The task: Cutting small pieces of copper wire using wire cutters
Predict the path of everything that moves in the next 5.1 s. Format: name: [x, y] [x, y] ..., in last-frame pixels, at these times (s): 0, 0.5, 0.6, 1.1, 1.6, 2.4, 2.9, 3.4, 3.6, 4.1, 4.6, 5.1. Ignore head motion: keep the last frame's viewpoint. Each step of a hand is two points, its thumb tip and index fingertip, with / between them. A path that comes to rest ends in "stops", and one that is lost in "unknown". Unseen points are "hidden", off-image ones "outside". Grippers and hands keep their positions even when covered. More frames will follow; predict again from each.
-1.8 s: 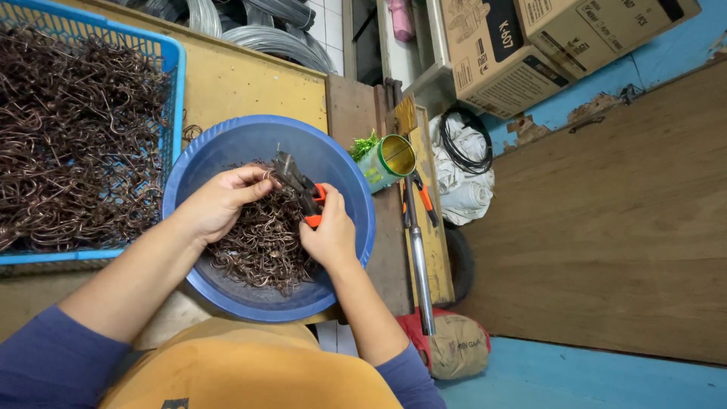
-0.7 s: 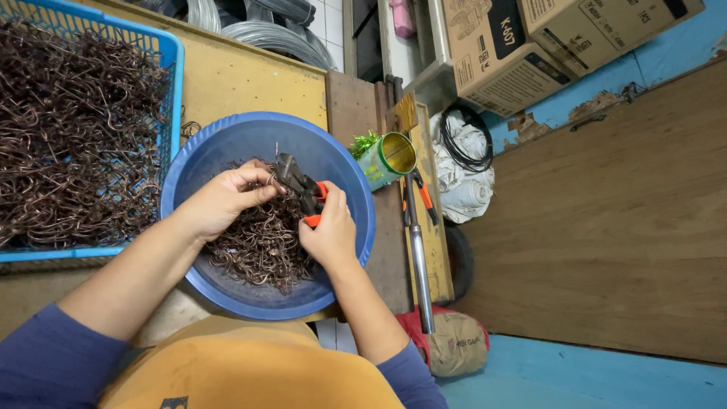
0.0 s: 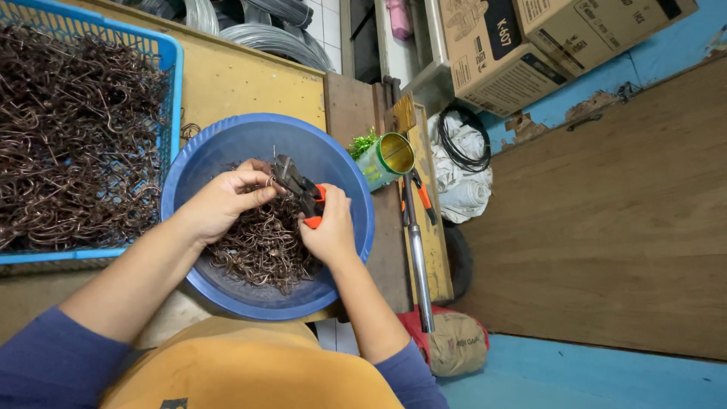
orange-handled wire cutters: [300, 189] [298, 186] [298, 186] [297, 186] [291, 187] [294, 193] [292, 193] [314, 185] [317, 186] [316, 195] [315, 199] [312, 187]
small bent copper wire piece: [275, 182] [277, 180] [279, 178] [277, 180] [273, 178] [274, 180] [271, 178] [235, 160] [238, 155] hidden hidden hidden
left hand: [279, 191]/[280, 193] [276, 183]/[253, 155] [276, 184]/[269, 177] [277, 183]/[267, 181] [270, 183]/[261, 179] [275, 184]/[266, 182] [271, 184]/[262, 182] [231, 157]/[226, 167] [237, 154]/[228, 160] [262, 162]/[256, 132] [240, 152]/[236, 127] [231, 162]/[229, 132]
right hand: [302, 218]/[317, 190] [301, 221]/[309, 197] [300, 222]/[308, 201] [301, 213]/[316, 182] [278, 220]/[310, 183] [291, 214]/[303, 201] [292, 214]/[307, 207] [314, 209]/[323, 193] [319, 206]/[327, 191] [320, 206]/[324, 182] [316, 216]/[326, 185] [310, 218]/[317, 191]

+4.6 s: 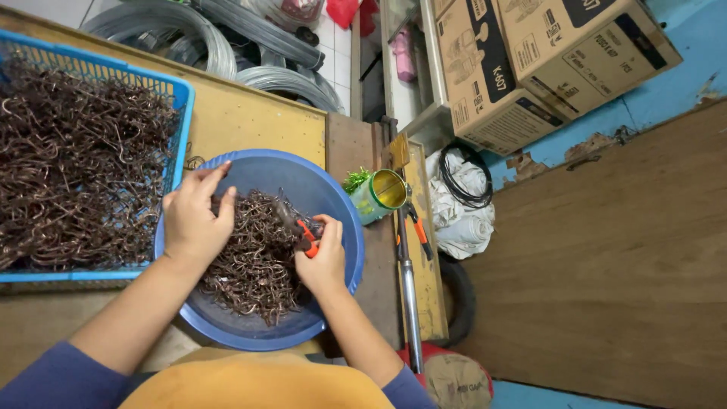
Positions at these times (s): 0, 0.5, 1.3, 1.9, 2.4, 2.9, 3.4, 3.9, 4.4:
orange-handled wire cutters: [302, 234] [300, 222] [283, 219] [281, 218] [283, 218] [282, 219] [287, 224] [305, 211] [285, 224]
small bent copper wire piece: hidden hidden hidden hidden hidden hidden [78, 144] [243, 215] [244, 216]
left hand: [229, 188]/[227, 165] [222, 197]/[222, 169] [231, 207]/[194, 172] [144, 169]/[104, 127] [106, 165]/[84, 154] [137, 182]/[132, 166] [69, 142]/[66, 135] [240, 225]/[238, 226] [242, 225]/[241, 228]
right hand: [303, 252]/[314, 221] [295, 253]/[305, 227] [288, 246]/[287, 236] [294, 242]/[296, 241] [296, 242]/[302, 242] [295, 243]/[295, 243] [285, 251]/[304, 253] [309, 251]/[305, 232] [299, 269]/[295, 251]

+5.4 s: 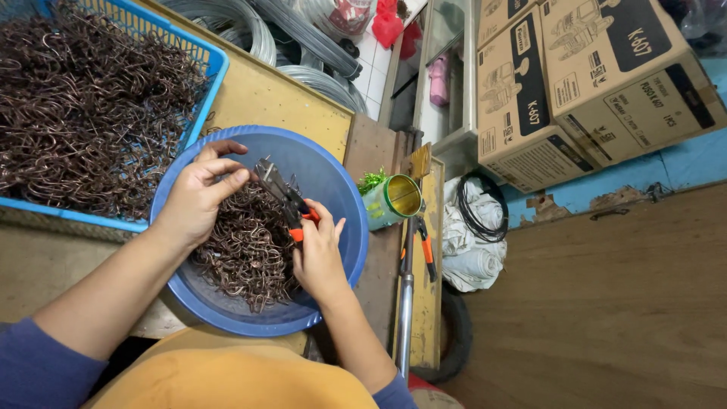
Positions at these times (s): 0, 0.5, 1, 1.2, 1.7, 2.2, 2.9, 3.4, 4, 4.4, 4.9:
orange-handled wire cutters: [289, 199] [288, 201] [287, 201] [285, 202] [286, 206] [280, 206] [280, 207] [278, 207] [340, 226] [316, 215] [286, 217]
left hand: [248, 174]/[253, 178] [246, 176]/[252, 181] [245, 178]/[251, 182] [243, 175]/[250, 179] [248, 179]/[249, 179] [245, 180]/[246, 182] [241, 178]/[245, 180] [242, 176]/[242, 179] [244, 175]/[242, 178] [242, 181]/[236, 143] [150, 178]/[137, 174]
right hand: [300, 251]/[297, 227] [297, 247]/[302, 231] [295, 241]/[305, 205] [295, 242]/[301, 214] [297, 237]/[303, 202] [285, 237]/[293, 213] [284, 233]/[292, 219] [283, 237]/[293, 225] [324, 219]/[329, 210] [311, 226]/[320, 199] [301, 239]/[311, 200]

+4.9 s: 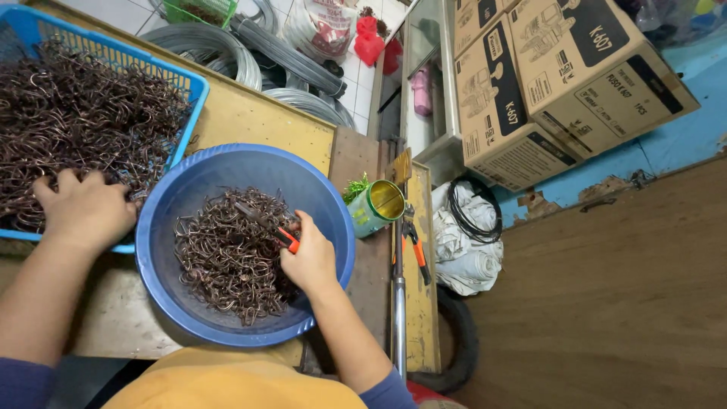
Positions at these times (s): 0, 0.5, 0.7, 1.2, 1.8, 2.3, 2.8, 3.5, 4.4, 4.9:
orange-handled wire cutters: [273, 229] [270, 228] [268, 230] [267, 228] [266, 228] [268, 230] [261, 239] [298, 206] [291, 200] [287, 201]
small bent copper wire piece: hidden hidden hidden [121, 172] [212, 180] [234, 183] [221, 185] [233, 210] [247, 188] [240, 174]
left hand: [138, 202]/[126, 201] [128, 206]/[130, 190] [127, 199]/[129, 189] [118, 172]/[113, 164] [207, 182]/[207, 170] [228, 187]/[236, 178] [222, 184]/[221, 180] [229, 221]/[229, 210] [245, 200]/[242, 191] [238, 190]/[235, 182]
right hand: [288, 249]/[296, 212] [288, 245]/[295, 215] [289, 248]/[294, 216] [289, 245]/[294, 213] [287, 245]/[293, 213] [284, 249]/[290, 221] [280, 262]/[287, 255] [278, 243]/[289, 224] [285, 236]/[297, 221] [280, 238]/[292, 228]

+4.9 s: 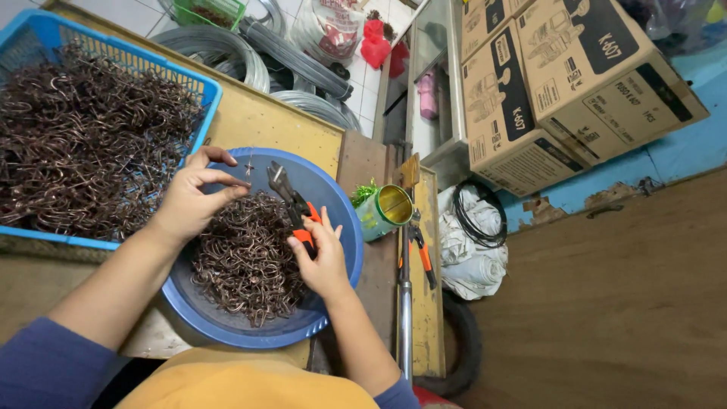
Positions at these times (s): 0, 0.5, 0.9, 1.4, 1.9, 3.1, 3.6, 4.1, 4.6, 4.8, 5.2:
orange-handled wire cutters: [294, 204] [289, 205] [286, 205] [285, 206] [286, 209] [289, 212] [289, 213] [286, 211] [285, 212] [281, 213] [305, 209]
small bent copper wire piece: [249, 177] [250, 180] [247, 185] [246, 188] [245, 192] [253, 194] [256, 194] [251, 191] stops
left hand: [247, 193]/[244, 185] [244, 187]/[245, 180] [244, 188]/[246, 185] [237, 185]/[242, 186] [237, 188]/[242, 189] [248, 197]/[254, 196] [250, 199]/[253, 199] [248, 195]/[252, 195] [246, 193]/[249, 194] stops
right hand: [288, 241]/[299, 231] [283, 242]/[294, 234] [281, 242]/[295, 234] [278, 244]/[296, 232] [279, 242]/[298, 235] [296, 244]/[310, 209] [295, 244]/[308, 220] [294, 245]/[301, 227] [293, 247]/[301, 235] [289, 247]/[300, 240] [298, 240]/[309, 236]

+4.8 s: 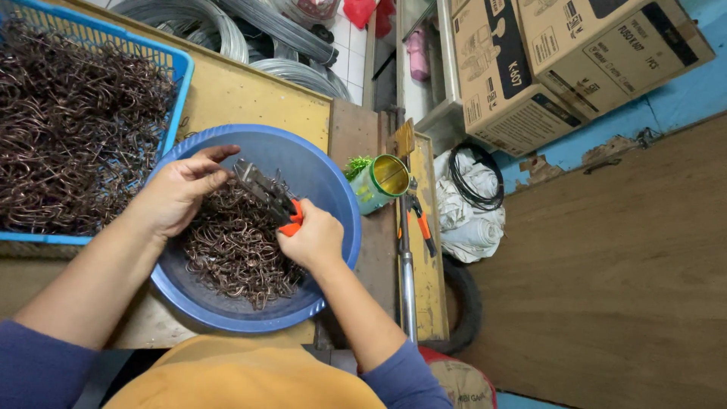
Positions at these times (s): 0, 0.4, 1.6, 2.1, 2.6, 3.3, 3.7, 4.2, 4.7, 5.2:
orange-handled wire cutters: [273, 197] [298, 191] [302, 194] [302, 195] [302, 194] [302, 194] [303, 194] [288, 205] [283, 204] [280, 205]
small bent copper wire piece: hidden hidden hidden hidden hidden [114, 143] [252, 200] [254, 188] stops
left hand: [231, 177]/[233, 177] [231, 177]/[233, 177] [130, 190]/[118, 184] [132, 190]/[110, 176] [87, 150]/[67, 139] [110, 143]/[102, 133] [244, 199]/[245, 196] [249, 192]/[252, 187] [251, 188]/[254, 184] [250, 194]/[254, 191]
right hand: [284, 232]/[295, 223] [293, 223]/[304, 218] [293, 223]/[301, 221] [294, 225]/[302, 215] [294, 225]/[301, 217] [294, 224]/[302, 215] [293, 225]/[304, 215] [287, 236]/[297, 208] stops

